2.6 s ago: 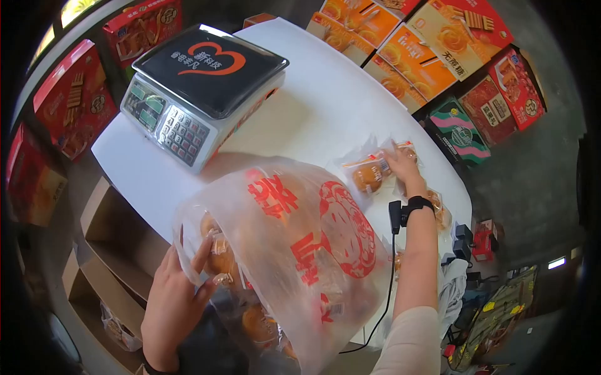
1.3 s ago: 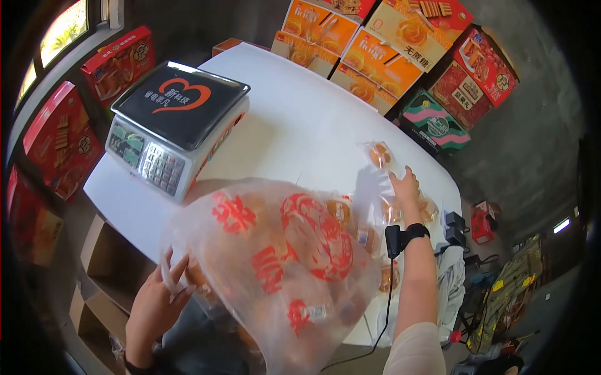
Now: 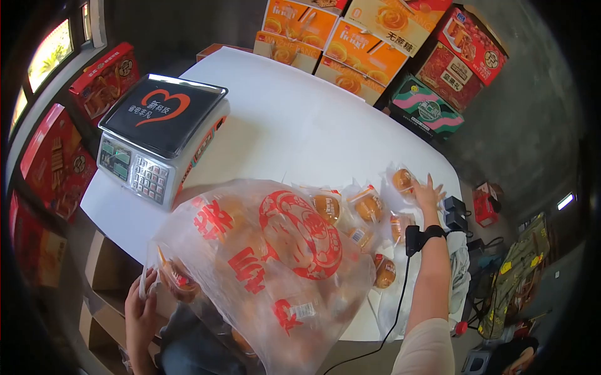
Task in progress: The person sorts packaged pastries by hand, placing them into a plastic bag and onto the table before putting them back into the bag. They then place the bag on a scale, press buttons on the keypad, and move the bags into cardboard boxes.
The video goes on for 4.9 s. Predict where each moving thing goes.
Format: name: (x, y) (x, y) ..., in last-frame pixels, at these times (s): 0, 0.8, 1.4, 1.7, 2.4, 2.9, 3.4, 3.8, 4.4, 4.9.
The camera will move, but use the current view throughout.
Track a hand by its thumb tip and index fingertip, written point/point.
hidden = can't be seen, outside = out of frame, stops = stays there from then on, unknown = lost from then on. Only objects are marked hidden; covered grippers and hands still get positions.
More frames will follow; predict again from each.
translucent plastic bag with red print: (266, 267) (259, 266) (256, 296) (252, 301) (232, 314) (215, 287) (217, 261) (218, 274) (204, 311) (212, 314)
round pastry in clear wrapper: (403, 180) (399, 190) (399, 221) stops
round pastry in clear wrapper: (357, 237) (357, 237) (357, 237) (357, 237) (357, 237) (357, 237) (357, 237) (341, 243) (372, 288) (323, 339)
left hand: (152, 293)/(154, 276) (149, 290)/(154, 279) (112, 311)/(123, 303) (119, 329)/(131, 323) outside/(150, 369) (205, 374)/(200, 359) (231, 322)/(238, 313) (236, 331)/(239, 321) (212, 359)/(216, 348) (205, 354)/(214, 343)
right hand: (411, 180)/(427, 172) (398, 191)/(405, 181) (401, 228)/(409, 213) (382, 277)/(387, 261) (286, 344)/(292, 325) (279, 278)/(288, 260) (273, 257)/(317, 230) (325, 266)/(355, 229) (364, 316)/(386, 292) (361, 368)/(328, 333)

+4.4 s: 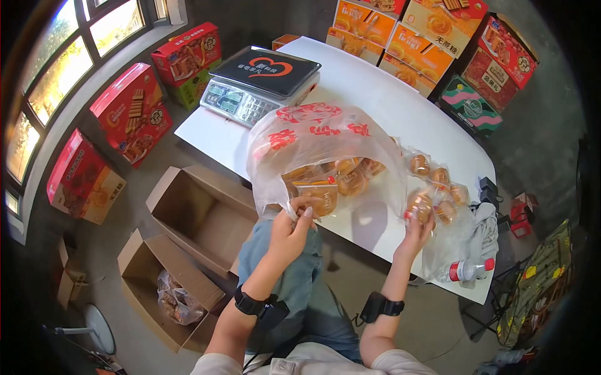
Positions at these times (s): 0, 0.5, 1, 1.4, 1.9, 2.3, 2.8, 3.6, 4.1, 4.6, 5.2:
translucent plastic bag with red print: (321, 159) (324, 164) (318, 163) (318, 162) (321, 161) (323, 162) (325, 116) (333, 163) (340, 164) (314, 133) (302, 126)
round pastry in clear wrapper: (419, 206) (385, 225) (314, 182) (303, 163) (310, 168) (310, 168) hidden hidden hidden hidden hidden
left hand: (308, 210)/(314, 201) (303, 207)/(313, 199) (318, 227)/(318, 211) (324, 228)/(325, 217) (326, 224)/(324, 216) (333, 235)/(327, 230) (268, 72)/(299, 93) (351, 256)/(356, 225) (352, 213)/(356, 196) (269, 149)/(264, 134) (311, 191)/(296, 173)
right hand: (415, 215)/(429, 206) (415, 242)/(391, 213) (307, 203)/(314, 179) (296, 169)/(315, 143) (335, 217)/(349, 198) (379, 206)/(382, 208) (430, 73)/(419, 85) (385, 162)/(383, 152) (431, 117)/(419, 121) (370, 81)/(366, 76) (386, 184)/(382, 179)

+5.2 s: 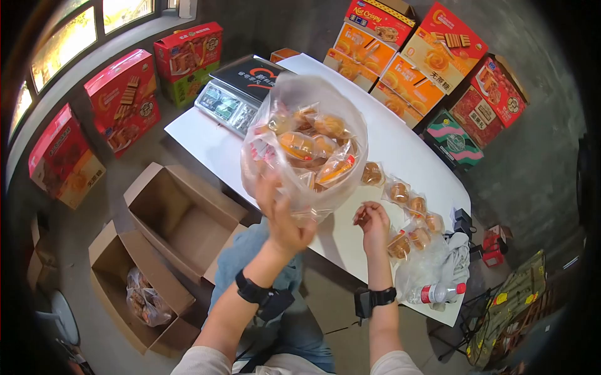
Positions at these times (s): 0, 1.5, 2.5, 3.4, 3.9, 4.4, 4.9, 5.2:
translucent plastic bag with red print: (305, 145) (292, 152) (297, 158) (300, 165) (303, 159) (302, 161) (293, 157) (288, 147)
round pastry in clear wrapper: (398, 246) (398, 246) (398, 246) (395, 246) (370, 236) (351, 235) (377, 215) (349, 147)
left hand: (304, 208)/(294, 189) (301, 221)/(305, 198) (302, 219)/(307, 197) (295, 213)/(299, 199) (295, 213)/(298, 198) (296, 220)/(299, 206) (284, 213)/(273, 196) (279, 209)/(268, 194)
right hand: (369, 208)/(366, 203) (352, 262)/(361, 242) (352, 263)/(359, 249) (392, 250)/(412, 236) (370, 250)/(371, 230) (356, 250)/(354, 238) (415, 229)/(392, 201) (341, 170)/(366, 129)

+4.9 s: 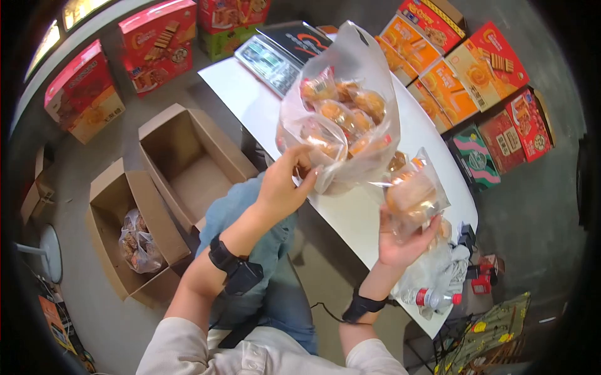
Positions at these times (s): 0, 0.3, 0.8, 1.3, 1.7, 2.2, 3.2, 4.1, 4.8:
translucent plastic bag with red print: (340, 117) (337, 106) (343, 113) (413, 143) (413, 143) (413, 143) (380, 126) (377, 117) (366, 117)
round pastry in clear wrapper: (411, 195) (409, 116) (366, 107) (377, 117) (380, 121) (377, 120) hidden hidden hidden
left hand: (317, 172)/(310, 152) (313, 167)/(306, 148) (301, 168)/(301, 153) (253, 244)/(294, 234) unknown
right hand: (442, 219)/(424, 187) (394, 137)/(420, 107) (348, 122)/(384, 104) (359, 131)/(394, 116) (358, 131)/(390, 117) (361, 132)/(393, 119) (422, 178)/(432, 173) (389, 168)/(399, 153) (389, 174)/(395, 164)

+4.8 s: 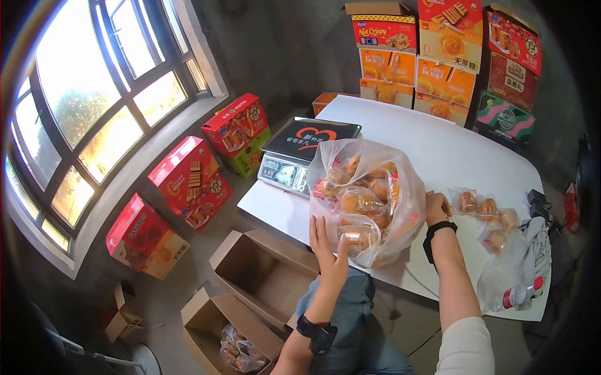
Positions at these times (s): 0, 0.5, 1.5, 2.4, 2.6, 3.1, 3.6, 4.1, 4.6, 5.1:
round pastry in clear wrapper: (433, 202) (433, 208) (433, 208) (433, 208) (434, 208) (434, 209) (433, 209) (434, 210) (436, 211) (437, 214)
left hand: (343, 240)/(323, 218) (343, 242)/(340, 225) (330, 240)/(311, 225) (337, 241)/(330, 229) (339, 244)/(330, 230) (334, 239)/(319, 222) (335, 239)/(319, 222) (341, 245)/(325, 227) (337, 240)/(321, 224) (341, 241)/(333, 229)
right hand: (433, 207)/(434, 195) (429, 216)/(433, 210) (431, 210)/(433, 210) (428, 214)/(434, 212) (427, 208)/(430, 209) (427, 208)/(431, 209) (427, 212)/(433, 213) (430, 210)/(432, 209) (430, 210)/(434, 208) (429, 207)/(439, 207)

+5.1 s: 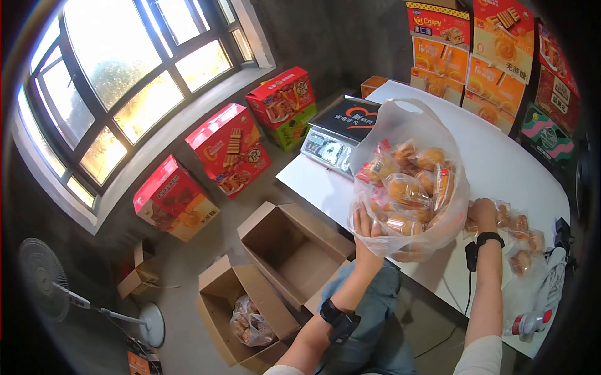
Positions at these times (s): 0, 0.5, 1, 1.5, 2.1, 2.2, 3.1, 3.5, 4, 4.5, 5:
round pastry in clear wrapper: (474, 219) (475, 222) (461, 250) (437, 275) (443, 278) (441, 278) (469, 269) (448, 273) (418, 305) (406, 294) (407, 288)
left hand: (383, 228)/(377, 215) (392, 238)/(373, 210) (401, 242)/(378, 209) (401, 240)/(383, 208) (394, 235)/(382, 205) (394, 236)/(381, 206) (378, 273)/(363, 263) (414, 297)/(419, 285) (376, 289)/(417, 283) (382, 299)/(418, 273) (384, 305)/(413, 255)
right hand: (468, 210)/(477, 212) (470, 212)/(482, 211) (455, 246)/(469, 233) (434, 281)/(451, 254) (434, 289)/(459, 270) (431, 292)/(457, 270) (455, 292)/(493, 269) (435, 297)/(479, 273) (419, 337)/(442, 284) (434, 317)/(455, 269) (414, 317)/(413, 299)

